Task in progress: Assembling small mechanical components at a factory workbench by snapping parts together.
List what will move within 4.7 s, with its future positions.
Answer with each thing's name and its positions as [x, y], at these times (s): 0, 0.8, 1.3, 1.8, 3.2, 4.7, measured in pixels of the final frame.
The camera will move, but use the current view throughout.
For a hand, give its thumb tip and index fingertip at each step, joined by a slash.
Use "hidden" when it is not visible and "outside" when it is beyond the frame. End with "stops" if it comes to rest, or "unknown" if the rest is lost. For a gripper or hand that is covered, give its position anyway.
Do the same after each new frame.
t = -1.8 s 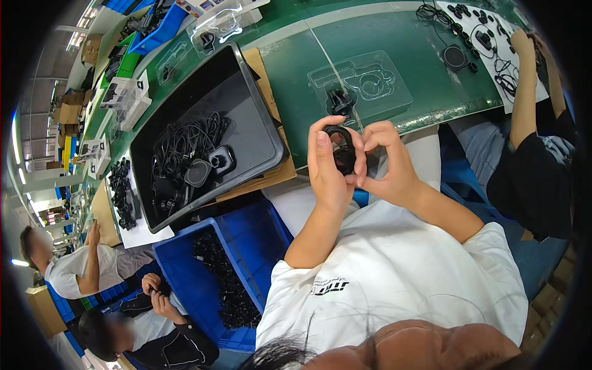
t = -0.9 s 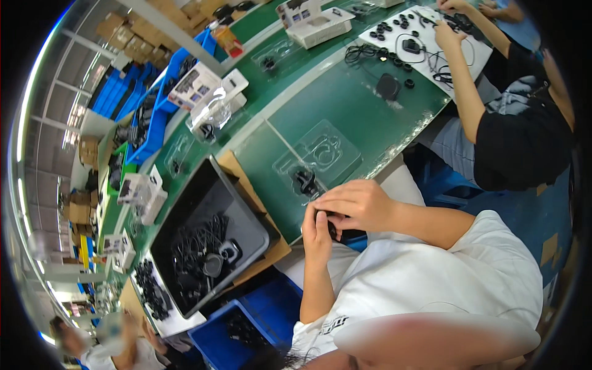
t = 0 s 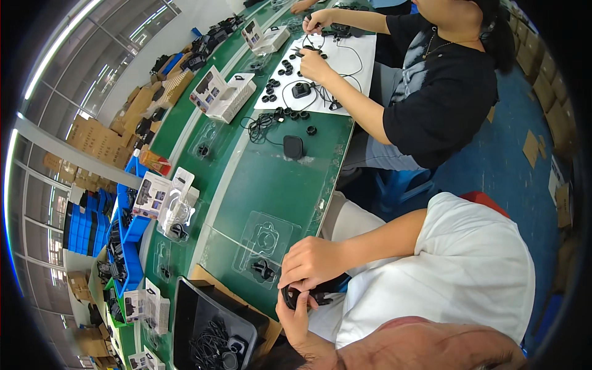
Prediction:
black charger pad with coiled cable: [295, 297] [298, 305] [296, 308] [290, 320] [229, 285] [235, 257]
left hand: [306, 291]/[297, 283] [313, 300]/[300, 287] [308, 296]/[300, 290] [274, 321]/[287, 325] [204, 293]/[209, 294] [221, 257]/[227, 259]
right hand: [294, 281]/[284, 282] [301, 295]/[299, 298] [301, 302]/[292, 302] [309, 302]/[294, 302] [262, 271]/[247, 262] [291, 256]/[255, 238]

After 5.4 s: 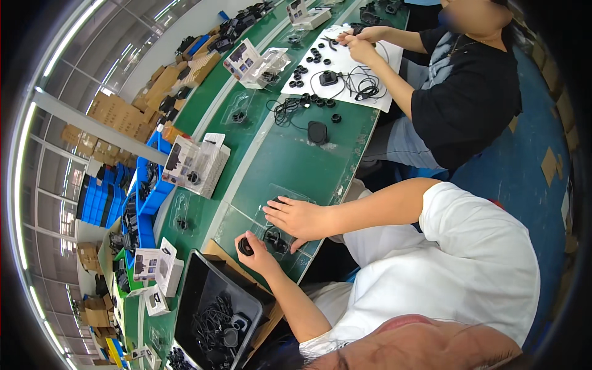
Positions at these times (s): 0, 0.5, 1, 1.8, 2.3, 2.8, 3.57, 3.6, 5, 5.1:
black charger pad with coiled cable: [255, 237] [257, 232] [262, 226] [259, 220] [258, 228] [256, 226] [251, 232] [251, 232] [250, 238] [249, 238]
left hand: [244, 233]/[250, 236] [246, 229]/[251, 232] [251, 230]/[254, 233] [254, 226]/[234, 213] [255, 234]/[240, 224] [240, 232]/[237, 225] [245, 237]/[239, 231] [245, 237]/[239, 230] [243, 244]/[239, 237] [242, 246]/[236, 239]
right hand: [290, 250]/[266, 216] [289, 249]/[270, 219] [292, 246]/[272, 222] [288, 248]/[267, 228] [278, 234]/[265, 220] [275, 223]/[261, 217] [258, 236]/[245, 227] [258, 236]/[245, 227] [256, 239]/[248, 234] [255, 242]/[250, 238]

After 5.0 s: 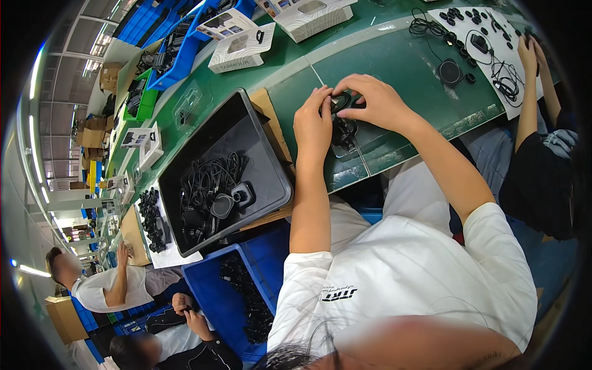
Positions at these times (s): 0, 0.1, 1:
left hand: [328, 103]/[328, 93] [326, 105]/[324, 93] [321, 118]/[320, 111]
right hand: [349, 108]/[344, 96] [346, 109]/[343, 102] [343, 110]/[345, 108]

